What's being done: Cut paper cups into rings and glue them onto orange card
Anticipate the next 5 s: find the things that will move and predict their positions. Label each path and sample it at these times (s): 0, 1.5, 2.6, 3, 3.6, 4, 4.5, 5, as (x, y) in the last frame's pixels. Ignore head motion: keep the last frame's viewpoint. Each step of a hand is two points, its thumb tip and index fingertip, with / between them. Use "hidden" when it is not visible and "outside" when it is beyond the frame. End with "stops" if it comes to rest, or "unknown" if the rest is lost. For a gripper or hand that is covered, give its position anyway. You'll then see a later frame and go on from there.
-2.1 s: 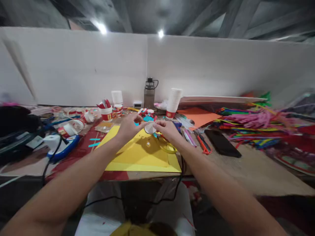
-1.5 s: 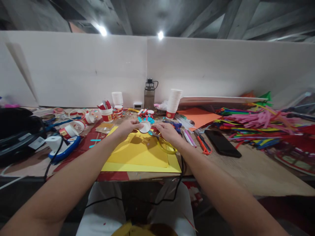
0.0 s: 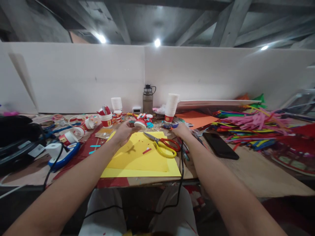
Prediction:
paper cup ring craft with orange card and colored strips: (140, 125) (133, 124) (135, 128) (135, 126) (135, 123) (135, 122) (134, 122) (138, 132)
blue hot glue gun: (171, 126) (164, 118) (165, 120) (170, 119) (172, 125) (175, 132) stops
small red paper strip: (147, 151) (147, 151) (147, 151) (147, 151) (147, 151) (144, 151) (146, 142) (151, 130)
left hand: (142, 128)/(138, 123) (134, 123)/(130, 120) (136, 128)/(133, 124) (135, 126)/(132, 121) (135, 126)/(133, 120) (136, 126)/(134, 120) (136, 126)/(133, 120) (138, 130)/(136, 127)
right hand: (172, 129)/(172, 128) (165, 129)/(163, 122) (165, 130)/(160, 119) (169, 126)/(167, 120) (158, 135)/(157, 134) (146, 151)/(145, 151) (149, 143)/(149, 143) (152, 128)/(153, 128)

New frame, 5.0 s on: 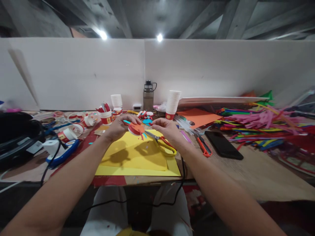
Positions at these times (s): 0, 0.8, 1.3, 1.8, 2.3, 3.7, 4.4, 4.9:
paper cup ring craft with orange card and colored strips: (136, 129) (137, 129) (138, 128) (142, 120) stops
left hand: (136, 127)/(135, 124) (137, 129)/(136, 124) (138, 129)/(136, 124) (142, 123)/(141, 121) stops
right hand: (151, 126)/(152, 126) (149, 130)/(145, 129) (149, 131)/(145, 129) (150, 128)/(150, 121) (151, 126)/(149, 124) (158, 120)/(156, 118) stops

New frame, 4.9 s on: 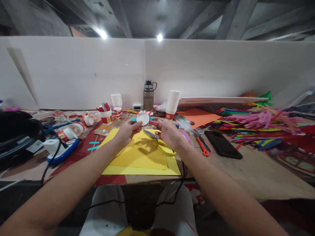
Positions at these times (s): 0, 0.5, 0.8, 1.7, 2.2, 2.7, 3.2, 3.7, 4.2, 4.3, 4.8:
paper cup ring craft with orange card and colored strips: (143, 119) (143, 119) (144, 120) (144, 119) (146, 124) (152, 127) (151, 126) (151, 126) stops
left hand: (143, 121)/(142, 121) (143, 122)/(141, 122) (144, 123)/(142, 123) (144, 122)/(141, 122) (145, 126)/(143, 124) (147, 126)/(147, 128) (150, 128)/(152, 132) (150, 128)/(150, 133) (149, 127)/(151, 131) (148, 127)/(150, 129) (147, 126)/(148, 127)
right hand: (157, 121)/(156, 118) (157, 120)/(155, 118) (154, 122)/(151, 124) (152, 124)/(149, 125) (162, 115)/(160, 117) (153, 125)/(155, 122) (153, 124)/(158, 121) (153, 124)/(158, 120) (152, 125)/(158, 120) (152, 125)/(157, 120) (151, 126)/(151, 126)

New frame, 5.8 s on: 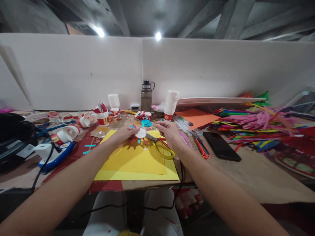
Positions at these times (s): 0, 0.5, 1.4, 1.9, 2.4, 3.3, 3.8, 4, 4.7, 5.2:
paper cup ring craft with orange card and colored strips: (141, 134) (137, 140) (135, 143) stops
pink marker: (186, 140) (186, 140) (186, 140) (186, 140) (186, 140) (186, 140) (186, 140) (186, 140) (178, 133) (178, 133)
left hand: (142, 128)/(139, 135) (140, 133)/(132, 144) (143, 129)/(144, 128) (137, 130)/(140, 131) (136, 130)/(137, 131) (143, 131)/(144, 131) (136, 127)/(137, 128) (135, 127)/(137, 128) (136, 127)/(137, 128) (138, 126)/(137, 132)
right hand: (155, 125)/(155, 125) (148, 131)/(150, 130) (148, 127)/(146, 123) (138, 140)/(139, 123) (139, 140)/(139, 123) (163, 120)/(160, 121) (182, 133)/(182, 134) (181, 136)/(181, 138) (179, 134)/(178, 137) (175, 135)/(176, 137)

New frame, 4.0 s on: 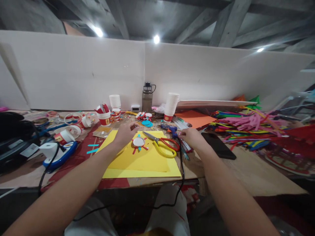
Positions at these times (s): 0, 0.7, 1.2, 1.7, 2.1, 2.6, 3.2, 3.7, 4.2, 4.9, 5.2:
pink marker: (186, 142) (179, 133) (179, 133) (182, 134) (181, 135) (184, 123) (149, 123) (145, 122) (148, 128) (138, 122) (141, 119)
left hand: (138, 127)/(139, 128) (139, 128)/(140, 128) (141, 126)/(140, 132) (142, 129)/(141, 131) (142, 130)/(142, 131) (142, 129)/(142, 131) (140, 119)/(144, 122) (141, 121)/(140, 123) (149, 131)/(147, 133) (140, 124)/(139, 128) (141, 122)/(141, 125)
right hand: (181, 136)/(181, 138) (179, 134)/(178, 137) (176, 135)/(177, 137) (183, 134)/(185, 137) (178, 134)/(183, 137) (184, 126)/(183, 127) (152, 126)/(149, 131) (153, 125)/(152, 123) (152, 126)/(151, 127) (183, 112)/(182, 113) (180, 127)/(180, 129)

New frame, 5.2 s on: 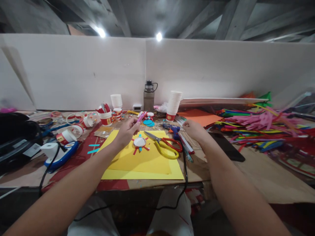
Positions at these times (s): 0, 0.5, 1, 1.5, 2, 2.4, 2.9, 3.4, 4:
paper cup ring craft with orange card and colored strips: (140, 142) (140, 142) (140, 142) (140, 142) (140, 142) (139, 142) (139, 141) (141, 141) (147, 140)
pink marker: (141, 118) (143, 127) (146, 131) (151, 129) (152, 132) (146, 132) (145, 134) (147, 135) hidden
left hand: (141, 122)/(142, 125) (146, 128)/(146, 129) (147, 127)/(147, 131) (146, 126)/(145, 135) (139, 127)/(135, 134) (140, 127)/(135, 135) (142, 127)/(137, 135) (145, 129)/(142, 133) (155, 128)/(150, 130)
right hand: (183, 127)/(183, 128) (185, 134)/(187, 135) (158, 134)/(155, 120) (146, 128)/(143, 125) (147, 132)/(144, 129) (143, 134)/(139, 128) (146, 137)/(140, 132) (145, 138)/(142, 134) unknown

